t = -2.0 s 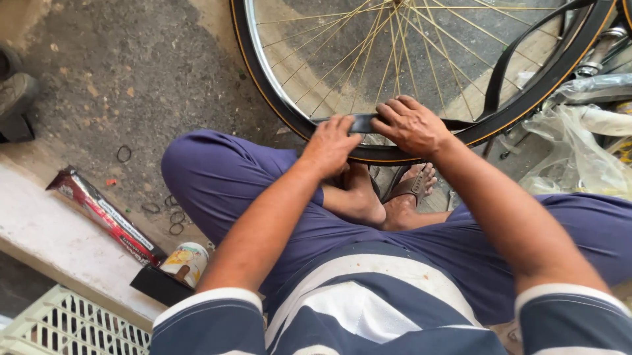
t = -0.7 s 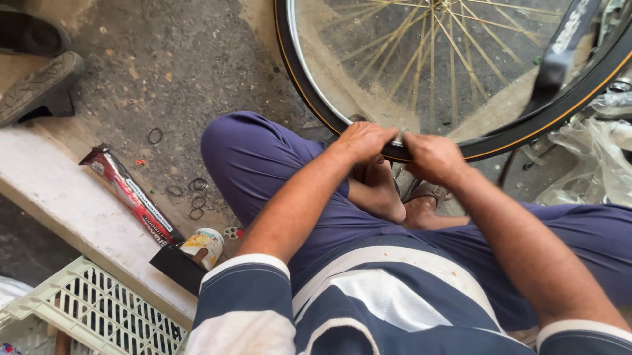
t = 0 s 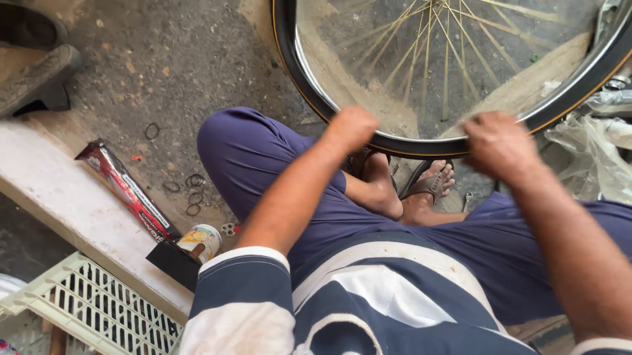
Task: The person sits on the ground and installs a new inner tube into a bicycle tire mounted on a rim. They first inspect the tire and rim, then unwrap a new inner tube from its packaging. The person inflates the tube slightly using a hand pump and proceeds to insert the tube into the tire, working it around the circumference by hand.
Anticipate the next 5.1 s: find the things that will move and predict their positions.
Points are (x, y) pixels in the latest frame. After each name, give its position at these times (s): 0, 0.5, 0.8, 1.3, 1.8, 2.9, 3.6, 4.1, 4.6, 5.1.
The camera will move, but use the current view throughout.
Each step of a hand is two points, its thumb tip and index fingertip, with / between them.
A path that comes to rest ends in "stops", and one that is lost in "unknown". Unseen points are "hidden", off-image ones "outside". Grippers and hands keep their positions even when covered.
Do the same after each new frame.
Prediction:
spoked bicycle wheel with black orange-striped tire: (442, 30) (438, 37) (447, 34) (438, 35) (439, 36) (423, 35) (442, 29) (443, 22) (453, 41) (443, 39)
black rubber inner tube: (442, 70) (326, 80) (350, 90) (333, 85) (344, 98) (314, 78) (350, 56) (345, 37) (364, 53) (365, 54)
left hand: (369, 126)/(370, 126) (365, 80)/(355, 75) (357, 76)/(346, 70) (314, 55)/(296, 56) (318, 66)/(305, 60) (377, 93)/(377, 81) (401, 144)/(403, 140) (388, 151)/(396, 142) (374, 117)/(382, 109) (396, 151)/(405, 134)
right hand: (461, 151)/(459, 134) (477, 151)/(472, 132) (425, 156)/(426, 138) (447, 147)/(439, 142) (447, 146)/(438, 142) (422, 145)/(420, 140) (426, 158)/(430, 142) (420, 170)/(425, 152) (463, 161)/(467, 144) (434, 170)/(441, 149)

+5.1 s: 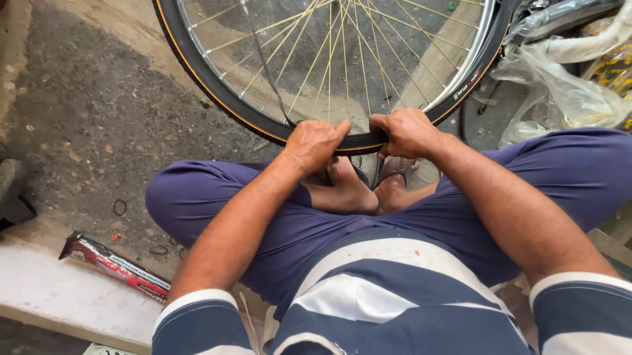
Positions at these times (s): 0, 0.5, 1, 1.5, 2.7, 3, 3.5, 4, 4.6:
spoked bicycle wheel with black orange-striped tire: (338, 28) (342, 25) (344, 20) (343, 33) (362, 15) (352, 10) (360, 18) (354, 20) (349, 25)
black rubber inner tube: (267, 69) (262, 66) (236, 52) hidden hidden hidden hidden hidden hidden
left hand: (334, 153)/(337, 134) (319, 135)/(321, 130) (317, 143)/(315, 128) (275, 116)/(256, 120) (220, 88)/(240, 94) (220, 82)/(242, 92) (244, 84)/(248, 86) (255, 85)/(249, 88) (252, 86)/(246, 86)
right hand: (381, 157)/(380, 134) (403, 149)/(405, 128) (391, 160)/(390, 138) (341, 161)/(341, 145) (288, 150)/(295, 135) (320, 141)/(324, 128) (302, 152)/(307, 125) (316, 157)/(315, 131) (318, 150)/(322, 138)

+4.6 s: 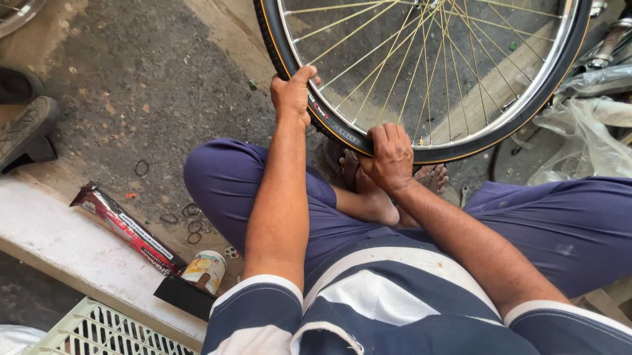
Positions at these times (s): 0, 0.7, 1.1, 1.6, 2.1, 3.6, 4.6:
spoked bicycle wheel with black orange-striped tire: (431, 30) (430, 37) (427, 35) (429, 37) (435, 38) (439, 26) (451, 30)
left hand: (312, 69)/(304, 67) (311, 65)/(304, 65) (312, 64)/(305, 66) (311, 62)/(303, 62) (308, 46)/(297, 54) (302, 71)/(311, 84) (302, 71)/(316, 84)
right hand: (363, 148)/(371, 137) (365, 146)/(372, 137) (365, 151)/(372, 138) (373, 167)/(392, 145) (365, 153)/(371, 137) (355, 135)/(352, 140) (355, 139)/(359, 124)

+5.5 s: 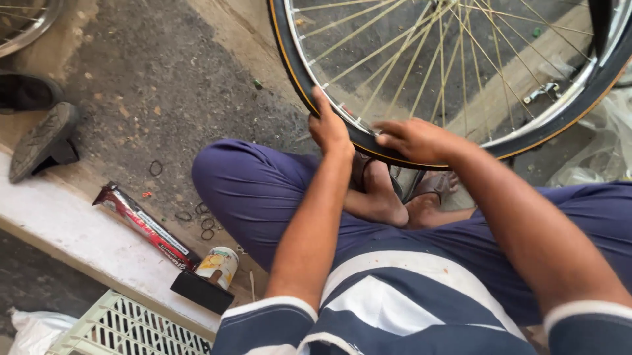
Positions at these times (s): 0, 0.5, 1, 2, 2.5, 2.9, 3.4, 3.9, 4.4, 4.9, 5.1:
spoked bicycle wheel with black orange-striped tire: (450, 30) (449, 40) (444, 36) (458, 36) (449, 45) (449, 47) (440, 45) (450, 43) (442, 46) stops
black rubber inner tube: (600, 28) (568, 49) (551, 51) (553, 64) (531, 82) (519, 94) (492, 80) (519, 89) stops
left hand: (313, 84)/(326, 97) (295, 59)/(312, 71) (305, 75)/(323, 83) (330, 84)/(309, 98) (307, 100)/(318, 115) (304, 102)/(328, 113) (296, 57)/(278, 57) (381, 159)/(395, 134) (380, 153)/(385, 146) (367, 154)/(369, 152) (359, 143)/(363, 142)
right hand: (379, 140)/(375, 126) (366, 124)/(372, 108) (367, 139)/(372, 132) (359, 173)/(365, 136) (387, 171)/(387, 153) (367, 157)/(373, 148) (380, 123)/(385, 109) (417, 187)/(406, 134) (409, 167)/(404, 154) (389, 165)/(386, 157) (386, 162)/(382, 150)

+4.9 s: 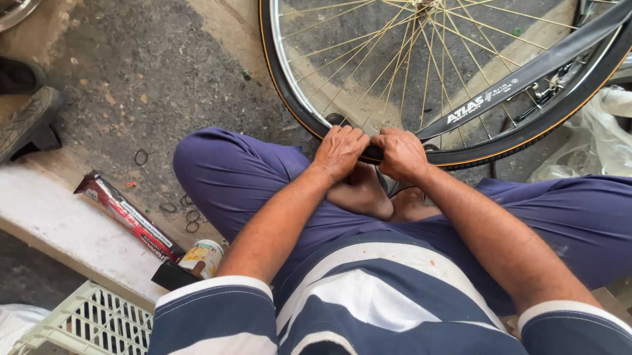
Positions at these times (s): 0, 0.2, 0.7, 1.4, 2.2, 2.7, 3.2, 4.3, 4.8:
spoked bicycle wheel with black orange-striped tire: (434, 32) (434, 35) (446, 32) (443, 14) outside (421, 1) (423, 11) (406, 18) (414, 25)
black rubber inner tube: (513, 84) (512, 79) (523, 84) (482, 95) (429, 99) (396, 81) (397, 88) (303, 39) (304, 38)
left hand: (361, 147)/(363, 144) (353, 135)/(357, 134) (347, 130)/(353, 128) (377, 136)/(394, 115) (355, 110)/(357, 107) (349, 72)/(346, 65) (343, 112)/(355, 91) (357, 102)/(360, 102) (357, 103)/(356, 106)
right hand: (383, 158)/(379, 150) (380, 155)/(376, 142) (367, 160)/(364, 129) (474, 156)/(476, 140) (415, 154)/(417, 120) (427, 152)/(435, 120) (438, 129)/(444, 98) (423, 156)/(411, 129) (398, 146)/(395, 127)

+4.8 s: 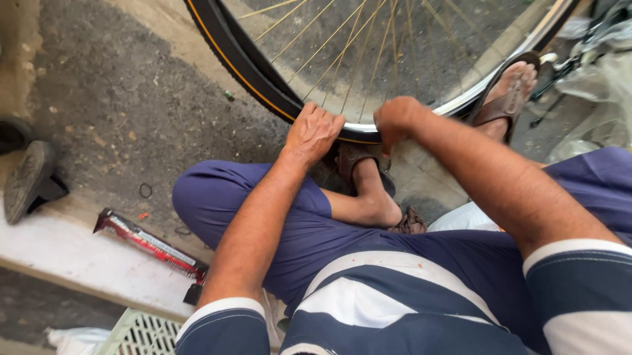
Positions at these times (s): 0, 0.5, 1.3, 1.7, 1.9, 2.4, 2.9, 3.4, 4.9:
spoked bicycle wheel with black orange-striped tire: (380, 26) (389, 30) (387, 55) (392, 45) (398, 37) (394, 39) (397, 39) (410, 41) (396, 37)
black rubber inner tube: (265, 67) (256, 69) (247, 69) hidden hidden hidden hidden hidden hidden
left hand: (333, 125)/(333, 127) (296, 119)/(308, 107) (285, 118)/(295, 106) (271, 107)/(276, 99) (270, 113)/(269, 112) (260, 127)/(263, 122) (261, 128)/(259, 126) (256, 120)/(260, 120) (256, 88)/(246, 71)
right hand: (388, 158)/(384, 134) (358, 164)/(353, 143) (331, 158)/(330, 144) (349, 178)/(327, 146) (337, 174)/(327, 158) (315, 179)/(306, 157) (291, 168)/(288, 156) (284, 154)/(281, 147) (400, 200)/(400, 200)

